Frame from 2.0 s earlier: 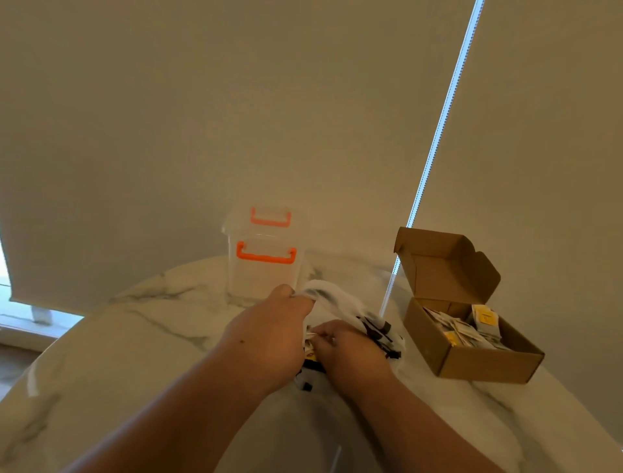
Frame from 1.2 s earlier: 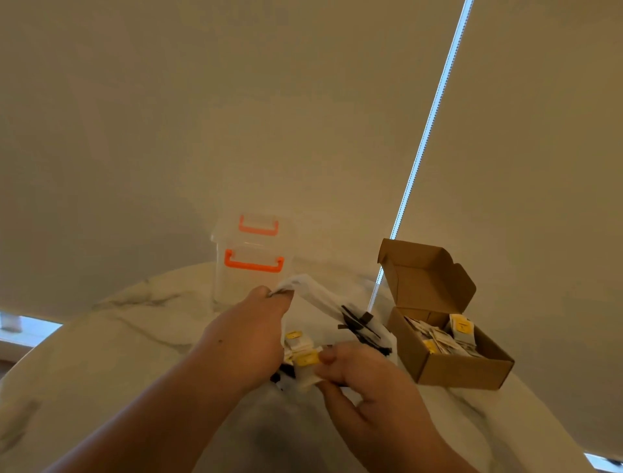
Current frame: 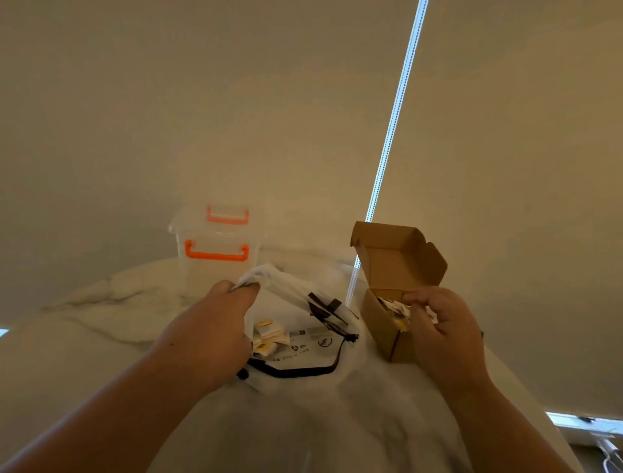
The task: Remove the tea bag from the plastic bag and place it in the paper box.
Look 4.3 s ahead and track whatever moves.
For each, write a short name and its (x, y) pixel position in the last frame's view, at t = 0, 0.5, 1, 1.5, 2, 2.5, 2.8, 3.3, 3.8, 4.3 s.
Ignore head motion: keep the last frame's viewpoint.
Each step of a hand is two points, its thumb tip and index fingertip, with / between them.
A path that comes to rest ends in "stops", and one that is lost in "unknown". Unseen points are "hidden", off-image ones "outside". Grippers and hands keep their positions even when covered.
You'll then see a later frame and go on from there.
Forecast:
white plastic drawstring bag: (297, 327) (296, 308) (289, 305) (292, 311) (296, 307) (295, 324) (298, 326) (297, 327) (302, 310) (301, 307)
tea bag with yellow tag: hidden hidden hidden (268, 345) (270, 341) (336, 309) (442, 301) (430, 307) hidden hidden
left hand: (243, 326)/(259, 270) (250, 336)/(270, 293) (244, 335)/(260, 309) (243, 339)/(262, 314) (250, 331)/(266, 287) (244, 326)/(258, 274) (246, 328)/(260, 280) (245, 330)/(259, 277) (257, 347)/(275, 292) (253, 346)/(273, 306)
right hand: (419, 301)/(404, 301) (281, 340)/(265, 335) (278, 328)/(272, 308) (273, 333)/(264, 331) (276, 331)/(269, 330) (357, 318)/(349, 308) (455, 296)/(449, 292) (443, 305)/(433, 302) (272, 345)/(259, 329) (269, 331)/(268, 344)

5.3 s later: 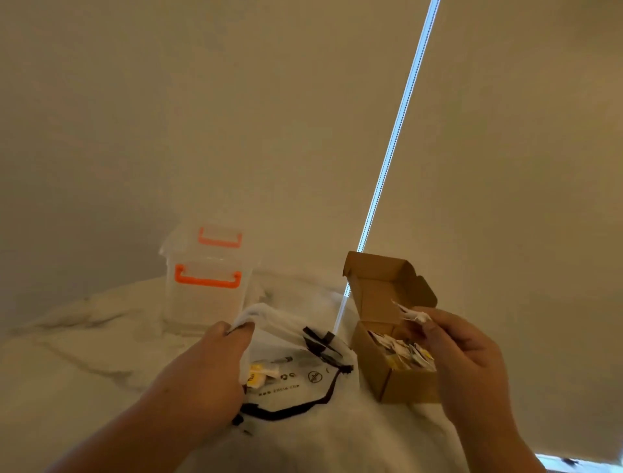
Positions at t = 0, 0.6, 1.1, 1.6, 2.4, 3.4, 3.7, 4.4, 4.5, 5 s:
white plastic drawstring bag: (292, 366) (296, 367) (297, 352) (290, 344) (290, 350) (291, 357) (289, 356) (278, 340) (276, 341) (258, 345)
tea bag with yellow tag: (413, 315) (391, 347) hidden hidden hidden hidden hidden hidden hidden hidden
tea bag with yellow tag: hidden hidden (259, 378) (264, 379) (272, 399) (402, 348) (406, 348) hidden hidden hidden
left hand: (237, 367)/(256, 310) (241, 373)/(260, 320) (243, 386)/(265, 324) (242, 384)/(264, 345) (244, 360)/(253, 305) (253, 358)/(257, 322) (249, 356)/(254, 317) (227, 385)/(250, 311) (214, 385)/(248, 314) (210, 359)/(206, 352)
right hand: (424, 323)/(411, 313) (402, 345)/(386, 350) (270, 397)/(251, 378) (271, 373)/(258, 366) (277, 395)/(270, 395) (412, 346)/(406, 370) (431, 343)/(408, 349) (262, 371)/(245, 355) (259, 382)/(247, 359) (241, 380)/(235, 380)

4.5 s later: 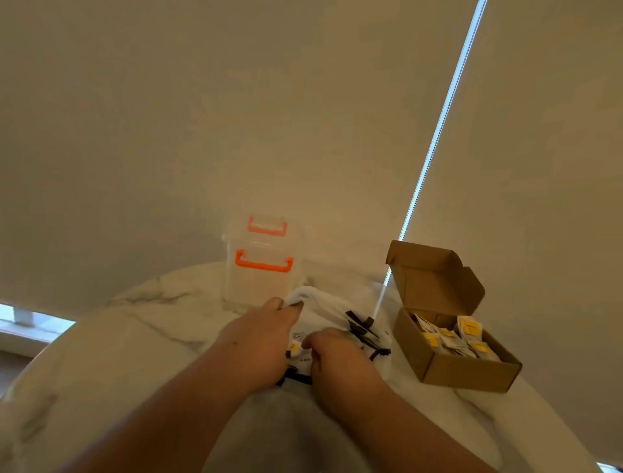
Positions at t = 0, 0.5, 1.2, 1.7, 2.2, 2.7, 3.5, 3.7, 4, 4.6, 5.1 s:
white plastic drawstring bag: (329, 322) (312, 325) (310, 324) (311, 317) (291, 302) (322, 338) (319, 335) (319, 333) (317, 316) (318, 325) (317, 328)
tea bag with yellow tag: (297, 349) (291, 351) (298, 351) (297, 348) (290, 337) (445, 309) hidden hidden hidden hidden hidden
left hand: (275, 358)/(303, 296) (271, 335)/(266, 329) (270, 339)/(278, 325) (270, 334)/(279, 316) (276, 330)/(288, 310) (279, 332)/(288, 302) (268, 332)/(284, 298) (266, 336)/(286, 299) (276, 336)/(292, 311) (279, 340)/(287, 316) (272, 340)/(283, 330)
right hand: (312, 359)/(299, 338) (297, 356)/(290, 355) (298, 350)/(300, 354) (300, 347)/(291, 336) (304, 343)/(295, 313) (459, 302)/(453, 297) (429, 271)/(419, 266) (363, 288)/(350, 297) (300, 336)/(290, 313) (298, 358)/(310, 374) (301, 355)/(317, 368)

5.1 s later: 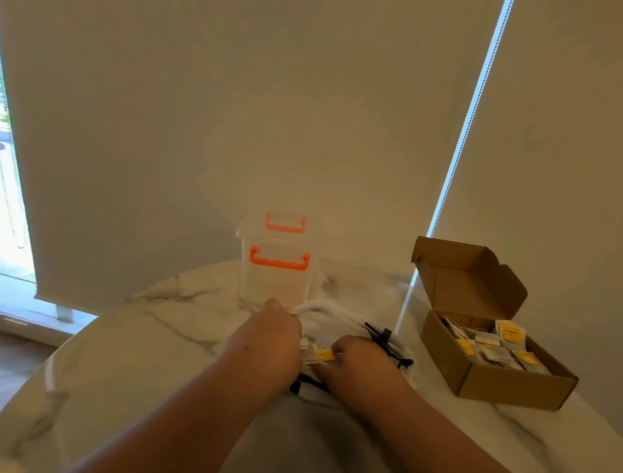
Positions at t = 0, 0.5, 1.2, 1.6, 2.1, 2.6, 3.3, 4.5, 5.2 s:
white plastic drawstring bag: (336, 330) (334, 330) (351, 345) (361, 343) (360, 339) (344, 320) (325, 328) (339, 343) (336, 341)
tea bag with yellow tag: (321, 356) (324, 360) (431, 275) (492, 330) (493, 332) stops
tea bag with yellow tag: hidden hidden (327, 349) (327, 349) (327, 349) (325, 352) (323, 355) (438, 274) (505, 330)
left hand: (287, 341)/(299, 332) (287, 343)/(301, 335) (307, 336)/(316, 307) (325, 319)/(333, 300) (320, 305)/(330, 282) (331, 321)/(336, 300) (303, 359)/(295, 340) (318, 339)/(320, 325) (322, 326)/(332, 309)
right hand: (318, 359)/(335, 373) (334, 365)/(332, 367) (431, 266)/(430, 259) (514, 332)/(515, 310) (446, 267)/(443, 282) (347, 387)/(345, 373) (320, 382)/(336, 363) (447, 267)/(439, 263) (512, 334)/(509, 339)

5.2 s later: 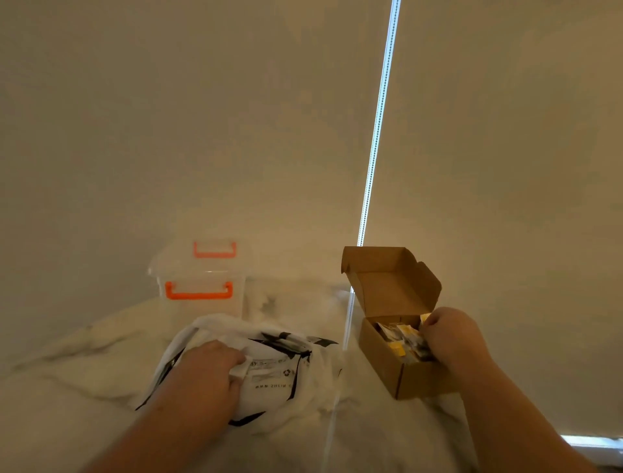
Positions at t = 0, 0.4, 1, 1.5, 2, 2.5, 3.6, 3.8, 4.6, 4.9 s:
white plastic drawstring bag: (263, 369) (265, 375) (249, 361) (247, 365) (249, 369) (249, 348) (257, 371) (257, 370) (256, 372) (241, 359)
tea bag with yellow tag: (425, 324) (423, 329) (420, 339) (420, 339) (420, 339) (420, 339) hidden hidden hidden hidden
tea bag with yellow tag: hidden hidden hidden hidden hidden (253, 368) (420, 330) (425, 327) hidden hidden
left hand: (246, 356)/(257, 336) (234, 366)/(249, 350) (238, 367)/(227, 371) (222, 367)/(211, 365) (224, 372)/(215, 369) (235, 361)/(249, 363) (253, 374)/(260, 345) (252, 373)/(258, 346) (229, 365)/(245, 349) (223, 366)/(236, 352)
right hand: (431, 326)/(429, 332) (331, 292)/(322, 297) (263, 408)/(270, 399) (253, 410)/(263, 403) (257, 404)/(265, 403) (262, 380)/(264, 364) (437, 318)/(434, 315) (434, 322)/(434, 330) (384, 293)/(381, 306) (249, 388)/(248, 401)

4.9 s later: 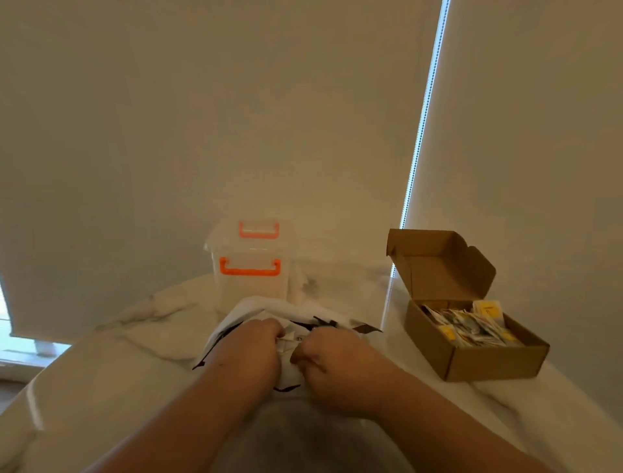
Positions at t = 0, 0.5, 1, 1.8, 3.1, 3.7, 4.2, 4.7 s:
white plastic drawstring bag: (290, 332) (294, 338) (292, 338) (296, 331) (299, 314) (303, 327) (290, 316) (291, 338)
tea bag with yellow tag: hidden hidden hidden hidden (348, 337) (450, 320) hidden hidden
left hand: (273, 338)/(284, 326) (276, 351)/(265, 341) (264, 348)/(255, 351) (304, 351)/(285, 354) (295, 328)/(306, 323) (285, 327)/(306, 314) (275, 330)/(289, 315) (280, 334)/(274, 344)
right hand: (300, 358)/(298, 371) (311, 391)/(304, 372) (301, 397)/(300, 381) (312, 398)/(317, 403) (354, 337)/(346, 324) (459, 326)/(454, 323) (288, 360)/(285, 357) (290, 363)/(305, 373)

